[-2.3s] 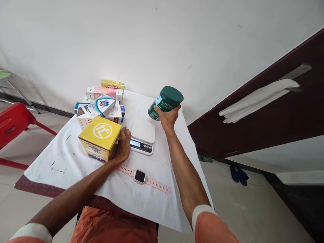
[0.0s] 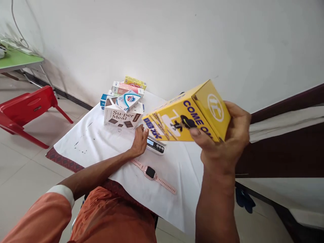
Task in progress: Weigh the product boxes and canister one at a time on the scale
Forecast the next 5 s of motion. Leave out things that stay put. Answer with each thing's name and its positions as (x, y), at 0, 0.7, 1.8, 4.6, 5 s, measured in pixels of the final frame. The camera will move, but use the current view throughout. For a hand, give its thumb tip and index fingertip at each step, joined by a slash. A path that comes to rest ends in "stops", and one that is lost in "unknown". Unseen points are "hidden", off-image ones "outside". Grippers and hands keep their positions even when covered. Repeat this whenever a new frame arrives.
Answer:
yellow COME ON box: (190, 116) (167, 118) (196, 116) stops
white and blue soap box: (129, 101) (129, 101) (129, 101) (168, 106) (162, 124)
right hand: (185, 130)/(214, 105) (172, 121)/(186, 111) (173, 132)/(184, 123) (158, 111)/(173, 96) (152, 129)/(166, 115)

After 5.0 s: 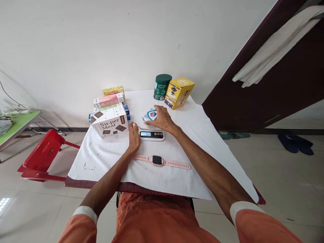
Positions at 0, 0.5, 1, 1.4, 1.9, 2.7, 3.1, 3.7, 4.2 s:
white and blue soap box: (150, 115) (152, 118) (152, 118) (152, 118) (154, 117) (181, 111) (174, 113) stops
white Super Meal box: (110, 122) (110, 122) (110, 122) (110, 122) (110, 122) (110, 122) (107, 125) (103, 115) (149, 110)
left hand: (133, 123)/(138, 125) (132, 123)/(137, 123) (132, 123)/(137, 123) (132, 122)/(137, 123) (130, 122)/(136, 122) (136, 132)/(138, 127) stops
right hand: (144, 124)/(151, 106) (151, 117)/(159, 106) (175, 115)/(173, 118) (170, 115)/(171, 115) (148, 122)/(159, 107) (173, 113)/(188, 105) (109, 129)/(107, 111) (108, 119)/(104, 104) (148, 113)/(149, 99)

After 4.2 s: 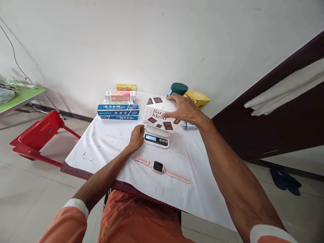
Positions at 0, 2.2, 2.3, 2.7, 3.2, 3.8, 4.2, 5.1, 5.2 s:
white Super Meal box: (162, 114) hidden (181, 96) (172, 101) stops
blue toothpaste box: (118, 109) (118, 109) (118, 109) (118, 109) (118, 109) (118, 109) (115, 110) (158, 121) (158, 121)
left hand: (141, 135)/(145, 128) (140, 135)/(142, 125) (141, 135)/(142, 125) (141, 135)/(142, 125) (142, 135)/(142, 125) (141, 136)/(143, 126) (141, 136)/(143, 126) (140, 132)/(137, 123) (140, 132)/(136, 122)

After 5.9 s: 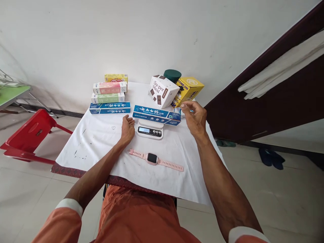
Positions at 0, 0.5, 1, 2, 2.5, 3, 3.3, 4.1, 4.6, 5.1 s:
blue toothpaste box: (156, 115) (156, 115) (153, 113) (188, 122) (184, 119) (192, 116) stops
pink toothpaste box: (110, 87) (110, 87) (110, 87) (110, 87) (110, 87) (110, 87) (109, 89) (126, 90) (149, 112) (150, 114)
right hand: (181, 104)/(182, 105) (179, 106)/(180, 103) (152, 118)/(152, 108) (192, 126)/(184, 118) (193, 120)/(183, 112) (143, 108)/(139, 103) (119, 93)/(119, 82) (133, 97)/(136, 91) (155, 118)/(157, 110) (156, 117)/(160, 107)

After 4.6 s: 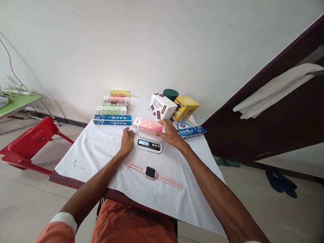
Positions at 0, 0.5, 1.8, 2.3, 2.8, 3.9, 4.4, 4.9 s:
pink toothpaste box: (149, 126) (150, 128) (148, 125) (145, 124) (150, 122) (181, 122) stops
right hand: (154, 132)/(156, 124) (155, 131)/(159, 122) (146, 131)/(149, 122) (144, 130)/(147, 123) (151, 126)/(151, 121) (132, 114)/(131, 112) (116, 116)/(114, 107) (114, 118)/(116, 111)

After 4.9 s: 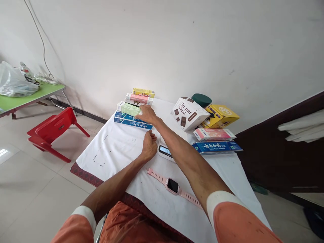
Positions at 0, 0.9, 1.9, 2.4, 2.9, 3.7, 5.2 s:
light green toothpaste box: (131, 109) (171, 133) (174, 134) (172, 132) (179, 127) (207, 127) (218, 131)
right hand: (136, 117)/(138, 110) (179, 142)/(179, 131) (232, 138)/(228, 136) (174, 136)/(178, 125) (178, 135)/(179, 126) (217, 129)/(213, 120) (138, 120)/(134, 113)

